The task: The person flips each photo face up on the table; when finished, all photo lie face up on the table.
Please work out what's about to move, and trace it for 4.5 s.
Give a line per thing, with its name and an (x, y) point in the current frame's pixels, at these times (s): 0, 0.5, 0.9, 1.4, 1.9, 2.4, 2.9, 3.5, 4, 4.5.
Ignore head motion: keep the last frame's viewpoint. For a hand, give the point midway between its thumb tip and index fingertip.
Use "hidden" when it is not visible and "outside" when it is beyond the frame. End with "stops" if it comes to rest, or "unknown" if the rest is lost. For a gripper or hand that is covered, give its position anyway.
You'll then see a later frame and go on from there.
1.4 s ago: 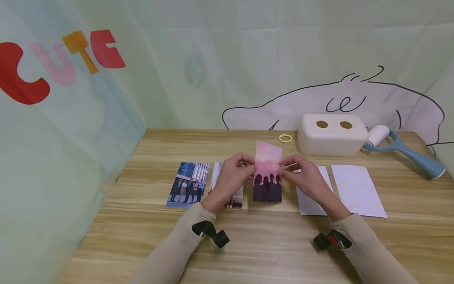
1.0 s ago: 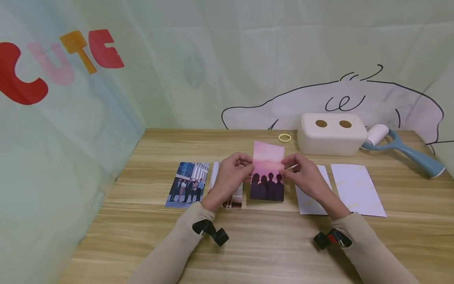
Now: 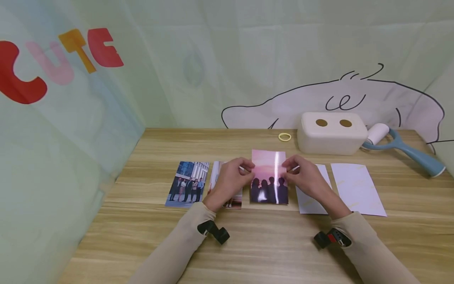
pink sky photo with silhouettes: (269, 177) (270, 181) (271, 184) (272, 185) (272, 187) (268, 186) stops
left hand: (245, 170) (247, 175) (248, 179) (249, 180) (248, 180) (256, 180) (277, 185) (295, 190) (299, 198) (300, 203)
right hand: (274, 170) (273, 174) (273, 176) (273, 178) (273, 179) (278, 170) (293, 166) (311, 170) (314, 172) (313, 173)

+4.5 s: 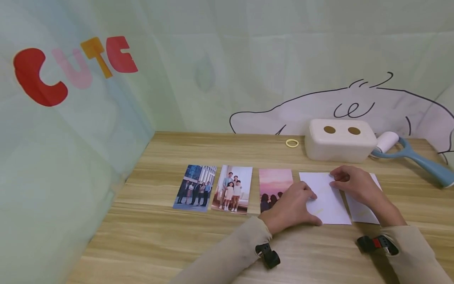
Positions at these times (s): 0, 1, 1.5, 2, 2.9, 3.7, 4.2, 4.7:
red autumn foliage photo: (325, 197) (324, 191) (324, 191) (326, 194) (318, 186) (312, 187) (314, 186) (315, 184)
left hand: (308, 209) (307, 204) (307, 204) (309, 208) (305, 185) (299, 174) (299, 174) (295, 174)
right hand: (321, 179) (327, 182) (327, 187) (327, 186) (313, 168) (302, 174) stops

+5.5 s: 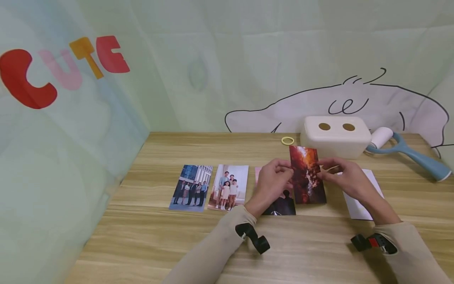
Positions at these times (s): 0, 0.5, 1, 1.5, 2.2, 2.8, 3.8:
red autumn foliage photo: (307, 175) (310, 177) (313, 183) (314, 187) (314, 190) (314, 190) (310, 187)
left hand: (283, 168) (283, 169) (286, 175) (287, 183) (287, 185) (288, 185) (324, 190)
right hand: (307, 168) (310, 171) (313, 173) (314, 177) (314, 181) (315, 181) (338, 167)

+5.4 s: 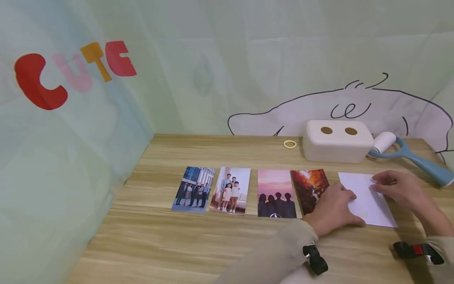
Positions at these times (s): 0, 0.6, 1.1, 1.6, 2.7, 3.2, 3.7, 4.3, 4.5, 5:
blue sunset road photo: (366, 199) (368, 198) (368, 194) (369, 195) (360, 191) (356, 190) (359, 191) (356, 182) (357, 183) (360, 188)
left hand: (350, 210) (349, 208) (349, 205) (349, 207) (346, 182) (341, 177) (336, 177) (328, 174) (329, 175) (330, 179)

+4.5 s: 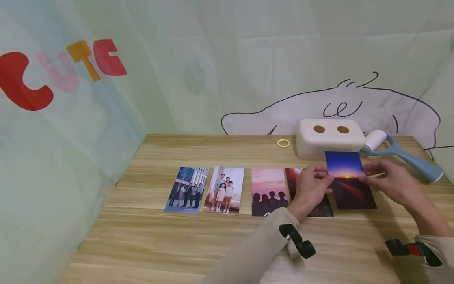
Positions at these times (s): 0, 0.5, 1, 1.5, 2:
blue sunset road photo: (349, 181) (352, 186) (352, 191) stops
left hand: (322, 173) (323, 178) (323, 186) stops
right hand: (351, 171) (353, 178) (353, 183) (353, 185) (354, 187)

